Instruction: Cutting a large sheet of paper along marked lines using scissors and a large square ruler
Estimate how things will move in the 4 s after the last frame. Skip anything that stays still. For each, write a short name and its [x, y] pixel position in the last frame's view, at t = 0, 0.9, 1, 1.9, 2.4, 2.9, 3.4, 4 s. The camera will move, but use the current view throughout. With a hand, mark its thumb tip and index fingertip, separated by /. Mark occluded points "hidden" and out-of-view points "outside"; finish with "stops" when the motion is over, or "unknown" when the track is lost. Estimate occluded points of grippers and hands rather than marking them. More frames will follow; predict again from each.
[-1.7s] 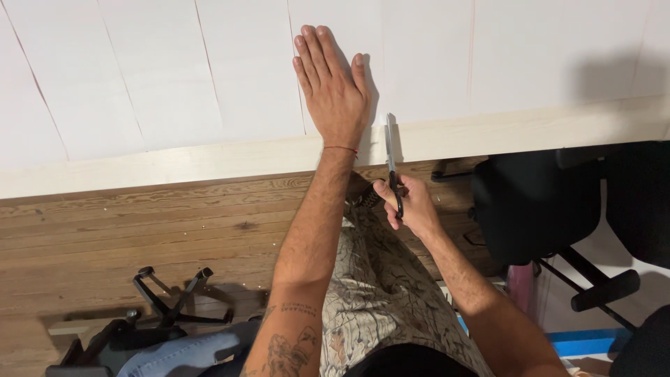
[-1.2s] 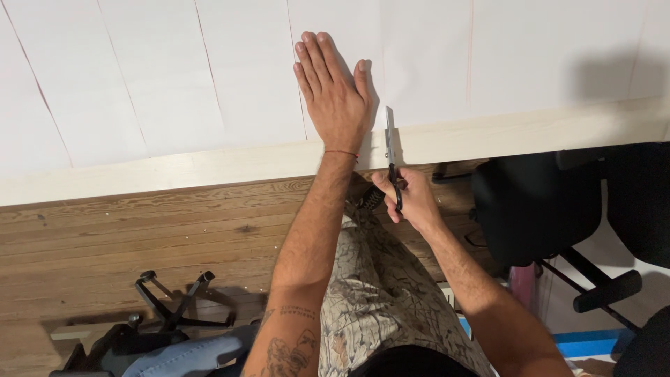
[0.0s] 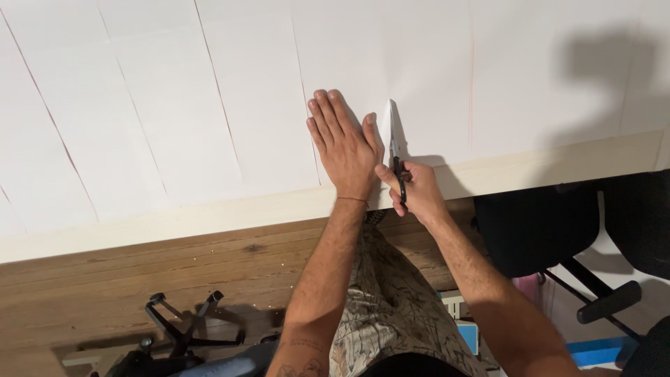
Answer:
black-handled scissors: [396, 157] [394, 106] [392, 98] [386, 52] [387, 18] outside [432, 122] [485, 215]
left hand: [372, 114]/[331, 92] [371, 114]/[331, 92] [372, 114]/[331, 91] [392, 118]/[328, 92] [399, 119]/[330, 93] [398, 118]/[330, 94] [398, 122]/[334, 91] [406, 120]/[393, 98]
right hand: [376, 167]/[388, 183] [370, 111]/[385, 133] [369, 102]/[386, 128] [360, 58]/[381, 87] [362, 22]/[384, 55] outside/[377, 22] [413, 127]/[421, 152] [466, 226]/[471, 240]

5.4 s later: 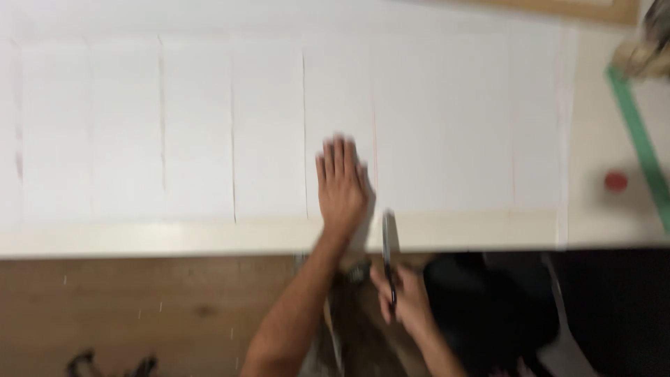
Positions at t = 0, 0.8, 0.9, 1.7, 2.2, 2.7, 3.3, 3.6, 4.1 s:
black-handled scissors: [388, 260] [380, 264] [381, 266] [459, 290] [461, 295] [531, 267] [625, 236] [524, 214] [470, 207]
large wooden set square ruler: [555, 6] [555, 6] [555, 6] [555, 6] [494, 19] [533, 65] [502, 172] [460, 247] [422, 259]
left hand: [363, 166]/[349, 140] [356, 168]/[347, 143] [349, 168]/[343, 146] [397, 110]/[378, 82] [424, 42]/[412, 3] [435, 125]/[405, 138] outside/[548, 323] [293, 308]/[301, 314] [331, 284]/[311, 253]
right hand: [371, 270]/[377, 292] [361, 273]/[370, 290] [362, 277]/[371, 293] [426, 306]/[440, 300] [434, 297]/[445, 304] [501, 248]/[495, 256] [564, 233]/[593, 237] [505, 254]/[521, 221] [461, 250]/[483, 224]

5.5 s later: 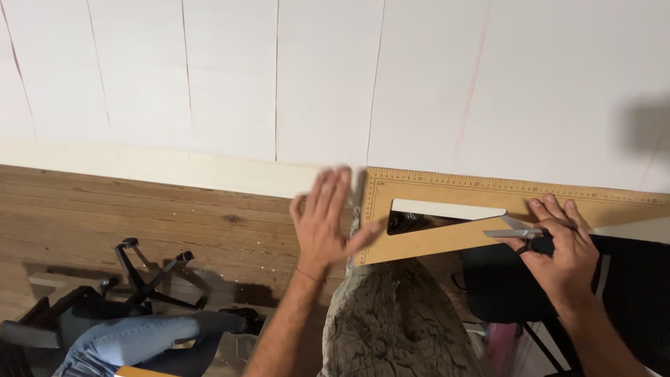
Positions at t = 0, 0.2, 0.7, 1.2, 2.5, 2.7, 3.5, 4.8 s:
black-handled scissors: [529, 235] [527, 232] [519, 234] [511, 227] [509, 212] [570, 235] [449, 231] [448, 224]
large wooden set square ruler: [482, 213] [481, 210] [471, 208] [470, 209] [473, 215] [418, 263] [192, 73] [193, 67]
left hand: [382, 229]/[346, 173] [368, 212]/[338, 161] [370, 214]/[357, 176] [366, 210]/[355, 174] [344, 220]/[343, 245] [291, 249]/[286, 284] [138, 183]/[166, 198] [447, 115]/[423, 73]
right hand: [501, 235]/[534, 209] [498, 236]/[534, 209] [489, 234]/[526, 212] [484, 231]/[526, 205] [485, 230]/[522, 210] [519, 251]/[543, 238] [431, 242]/[422, 251] [425, 233]/[428, 247]

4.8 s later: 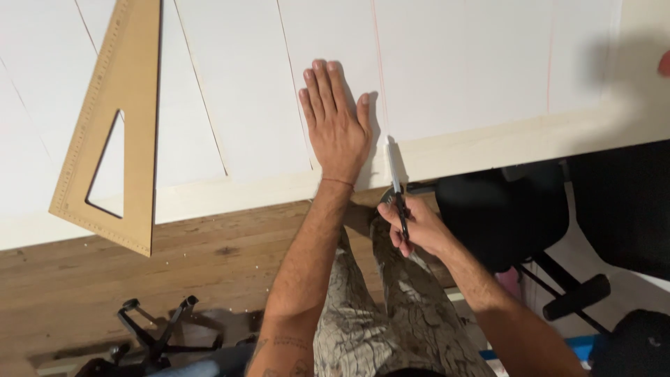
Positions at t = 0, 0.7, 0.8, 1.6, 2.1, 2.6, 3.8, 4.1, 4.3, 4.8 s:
black-handled scissors: [398, 194] [400, 189] [400, 190] [396, 185] [397, 181] [393, 173] [389, 127] [388, 112] [387, 102] [386, 77]
left hand: [366, 96]/[330, 65] [370, 94]/[339, 61] [371, 93]/[338, 62] [370, 97]/[336, 66] [371, 99]/[341, 65] [370, 101]/[339, 68] [368, 103]/[339, 70] [377, 102]/[338, 69] [377, 104]/[338, 70] [388, 112]/[339, 71]
right hand: [378, 208]/[388, 220] [380, 201]/[390, 215] [382, 205]/[388, 216] [376, 196]/[389, 212] [376, 191]/[389, 212] [374, 180]/[386, 202] [367, 130]/[383, 159] [369, 115]/[383, 147] [366, 97]/[378, 137] [361, 79]/[376, 110]

